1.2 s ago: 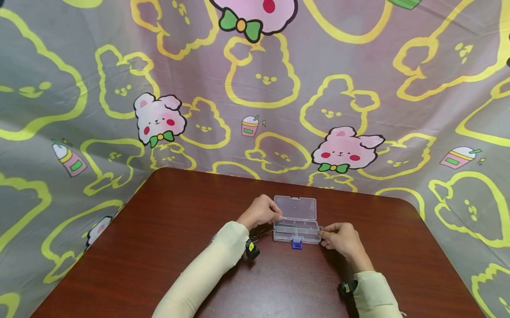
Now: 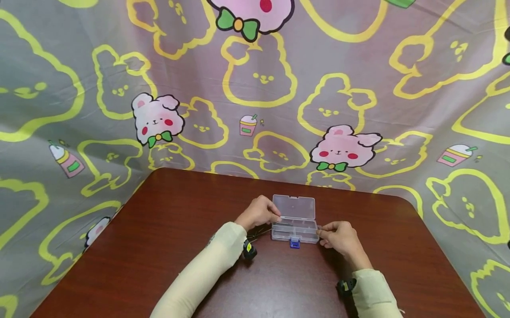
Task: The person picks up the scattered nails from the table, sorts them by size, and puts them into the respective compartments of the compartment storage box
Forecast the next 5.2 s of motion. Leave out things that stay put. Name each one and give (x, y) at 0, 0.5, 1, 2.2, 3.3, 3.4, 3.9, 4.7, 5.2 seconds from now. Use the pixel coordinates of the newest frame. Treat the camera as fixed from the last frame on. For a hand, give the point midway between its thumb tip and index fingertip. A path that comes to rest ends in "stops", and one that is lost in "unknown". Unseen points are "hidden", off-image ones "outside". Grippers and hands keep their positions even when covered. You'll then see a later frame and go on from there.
long silver nail: (264, 231) (264, 231) hidden hidden (274, 225) (275, 223) (278, 218) (281, 218) (284, 220)
left hand: (280, 219) (278, 223) (274, 231) (274, 231) (274, 222) (274, 222) (274, 216) (277, 215) (280, 218)

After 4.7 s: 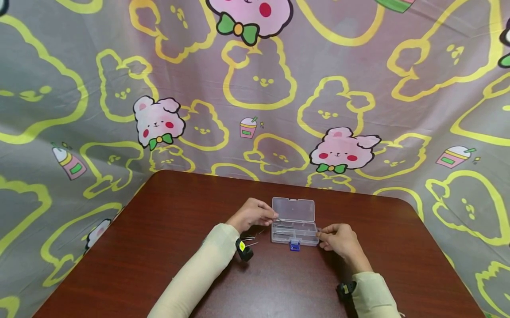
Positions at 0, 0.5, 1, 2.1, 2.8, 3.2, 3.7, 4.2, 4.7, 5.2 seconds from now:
left hand: (277, 216) (280, 219) (281, 222) (268, 225) (254, 230) (249, 233) (240, 237) (240, 237) (241, 235) (243, 229)

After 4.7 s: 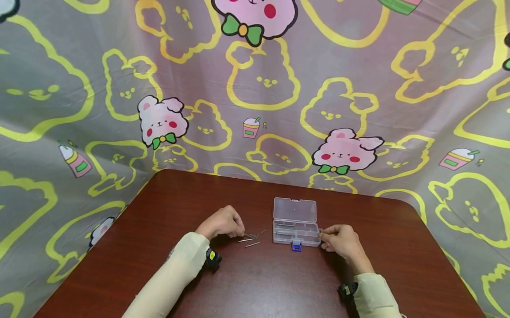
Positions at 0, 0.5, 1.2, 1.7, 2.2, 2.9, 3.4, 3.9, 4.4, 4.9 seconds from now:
short silver nail: (249, 235) (252, 230) (261, 225) (268, 224) (274, 225) (281, 229) (283, 232) (283, 234) hidden hidden
left hand: (243, 235) (245, 229) (255, 225) (261, 224) (268, 226) (275, 231) (277, 233) (278, 233) (271, 236) (262, 239)

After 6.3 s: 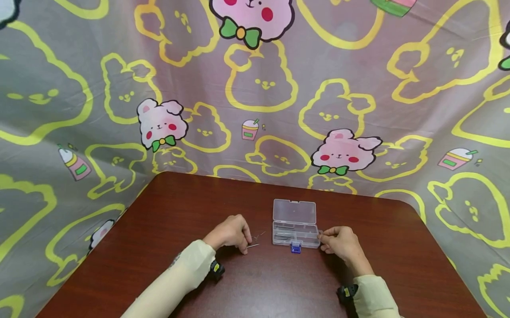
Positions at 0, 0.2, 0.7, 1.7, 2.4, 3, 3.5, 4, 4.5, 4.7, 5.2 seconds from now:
short silver nail: (253, 246) (252, 246) (253, 244) (263, 235) (273, 233) (282, 234) (284, 236) hidden hidden hidden hidden
left hand: (248, 249) (247, 249) (248, 247) (258, 237) (268, 235) (276, 234) (279, 234) (277, 234) (266, 234) (262, 235) (253, 237)

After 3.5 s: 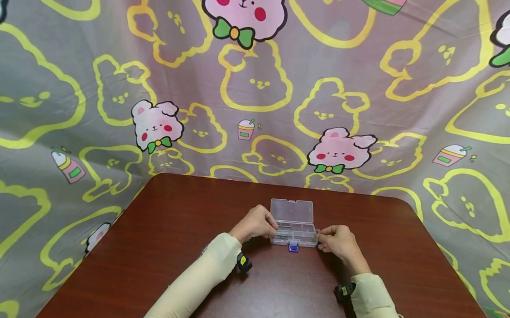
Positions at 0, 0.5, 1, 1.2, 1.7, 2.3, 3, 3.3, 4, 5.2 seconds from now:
short silver nail: (242, 242) (242, 242) (242, 242) (242, 242) (242, 242) (243, 241) (243, 244) (246, 240) (256, 234) (274, 231)
left hand: (276, 234) (274, 234) (263, 234) (259, 235) (250, 237) (241, 242) (238, 244) (240, 241) (250, 234) (268, 233)

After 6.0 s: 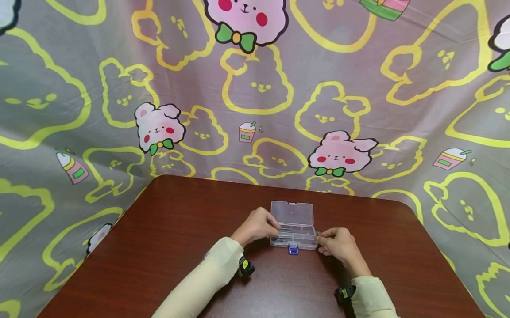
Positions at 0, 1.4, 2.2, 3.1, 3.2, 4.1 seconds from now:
left hand: (277, 234) (266, 235) (256, 236) (249, 238) (249, 238) (249, 233)

